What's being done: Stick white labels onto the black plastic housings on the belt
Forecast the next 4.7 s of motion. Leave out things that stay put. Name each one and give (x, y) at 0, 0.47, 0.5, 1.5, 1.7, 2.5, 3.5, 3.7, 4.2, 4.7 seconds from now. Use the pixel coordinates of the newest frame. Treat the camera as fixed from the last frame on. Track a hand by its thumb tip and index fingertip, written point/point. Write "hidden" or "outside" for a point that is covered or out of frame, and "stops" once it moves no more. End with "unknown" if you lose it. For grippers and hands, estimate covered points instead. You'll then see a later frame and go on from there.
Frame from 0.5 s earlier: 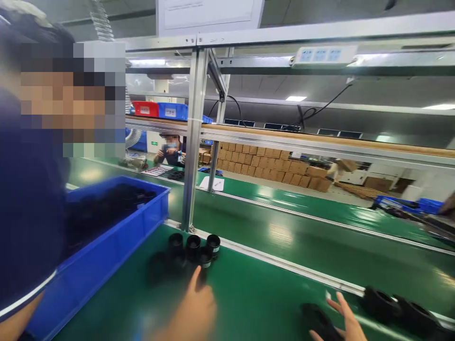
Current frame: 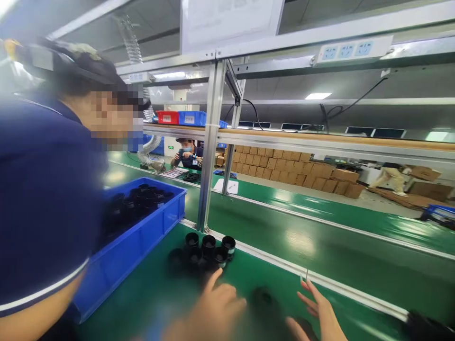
black plastic housing: (303, 330) (304, 333) (305, 333) outside outside outside outside outside outside (281, 339)
black plastic housing: (264, 303) (268, 305) (267, 303) (264, 288) stops
small white label: hidden hidden hidden (281, 306) (284, 318) (287, 295) hidden hidden (295, 293) (292, 292)
small white label: hidden (307, 285) (306, 284) (296, 291) (289, 298) (300, 292) (298, 293) (299, 293) stops
left hand: (230, 308)/(242, 302) (262, 324)/(267, 290) (263, 320)/(269, 290) (282, 340)/outside outside (273, 323)/(271, 328) (266, 332)/outside (272, 332)/outside (271, 337)/outside (277, 335)/(270, 334)

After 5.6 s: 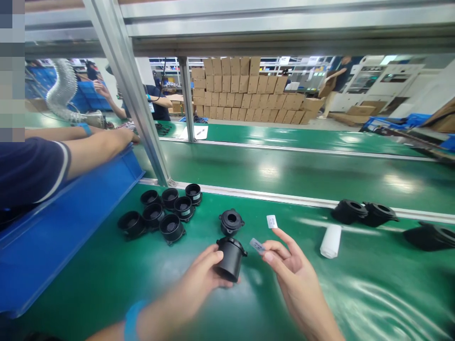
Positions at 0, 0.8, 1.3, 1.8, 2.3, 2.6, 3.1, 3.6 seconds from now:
black plastic housing: (230, 259) (230, 260) (230, 261) (229, 261) (229, 261) (228, 261) (228, 260) (220, 252)
small white label: (257, 246) (238, 272) (235, 271) (235, 271) (234, 272) (233, 272) (234, 273) (222, 263)
small white label: (272, 222) (247, 234) (248, 234) (247, 235) (246, 236) (246, 236) (246, 237) (257, 224)
left hand: (223, 251)/(226, 245) (225, 259)/(224, 237) (223, 259)/(223, 238) (223, 260)/(222, 238) (223, 262)/(222, 239) (223, 261)/(222, 239) (227, 262)/(222, 238) (216, 250)/(214, 229)
right hand: (267, 249)/(273, 228) (245, 262)/(250, 242) (242, 263)/(251, 243) (241, 264)/(251, 244) (241, 264)/(251, 246) (242, 264)/(251, 246) (242, 265)/(250, 247) (248, 264)/(257, 234)

